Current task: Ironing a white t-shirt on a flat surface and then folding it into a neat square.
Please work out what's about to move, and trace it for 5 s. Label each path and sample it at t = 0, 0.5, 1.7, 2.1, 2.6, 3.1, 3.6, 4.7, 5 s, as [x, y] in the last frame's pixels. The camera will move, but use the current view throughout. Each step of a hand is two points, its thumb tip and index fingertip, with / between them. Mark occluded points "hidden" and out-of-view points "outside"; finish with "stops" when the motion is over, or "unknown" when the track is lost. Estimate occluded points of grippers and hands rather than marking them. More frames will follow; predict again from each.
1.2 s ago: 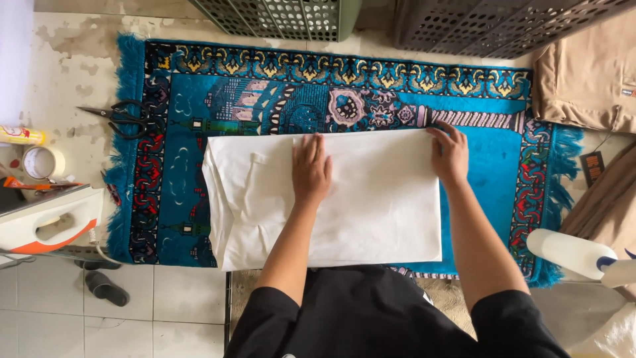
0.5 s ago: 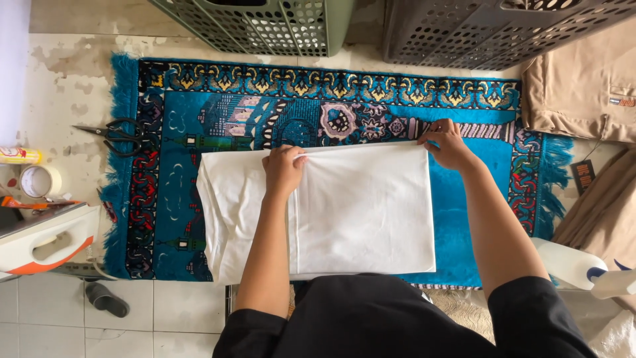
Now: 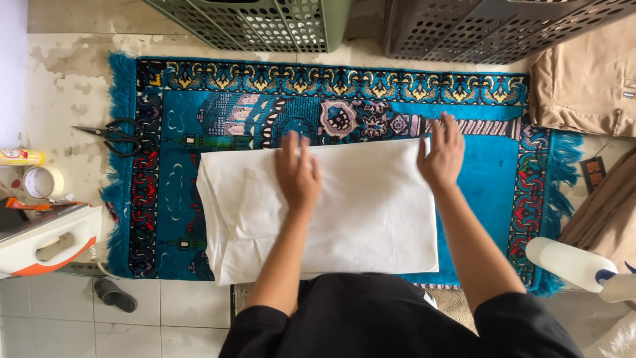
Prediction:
white and orange iron: [48, 240] [48, 240] [47, 236] [77, 240] [319, 245] [317, 237] [310, 236] [461, 242] [397, 197]
left hand: [313, 157]/[305, 138] [363, 224]/[356, 198] [49, 243]/[40, 248] [80, 235]/[56, 242] [320, 246]/[312, 240] [296, 265]/[294, 239] [292, 255]/[291, 257] [298, 246]/[286, 234] [335, 202]/[322, 173]
right hand: [422, 139]/[430, 121] [386, 223]/[395, 194] [376, 273]/[396, 258] [398, 298]/[422, 291] [305, 282]/[326, 247] [314, 257]/[328, 235] [306, 256]/[324, 240] [465, 250]/[476, 241] [395, 205]/[408, 190]

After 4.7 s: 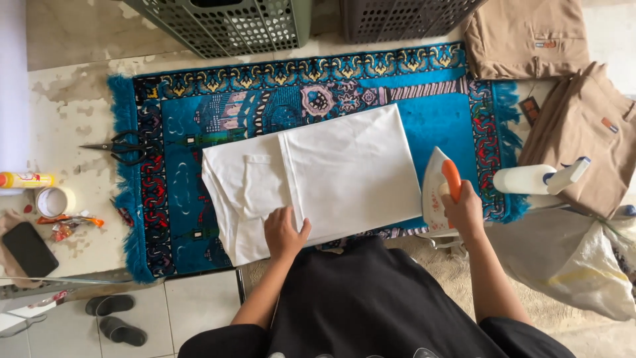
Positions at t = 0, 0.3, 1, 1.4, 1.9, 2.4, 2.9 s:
white and orange iron: [441, 189] [382, 161] [364, 149] [302, 159] [332, 190] [437, 192] [338, 207]
left hand: [306, 220]/[293, 211] [331, 176]/[315, 155] [306, 152]/[296, 135] [257, 159]/[256, 146] [312, 198]/[303, 177] [318, 202]/[307, 180] [312, 238]/[301, 213]
right hand: [446, 196]/[454, 188] [382, 169]/[389, 155] [363, 152]/[367, 143] [299, 168]/[306, 156] [331, 206]/[341, 197] [442, 197]/[447, 192] [336, 223]/[345, 210]

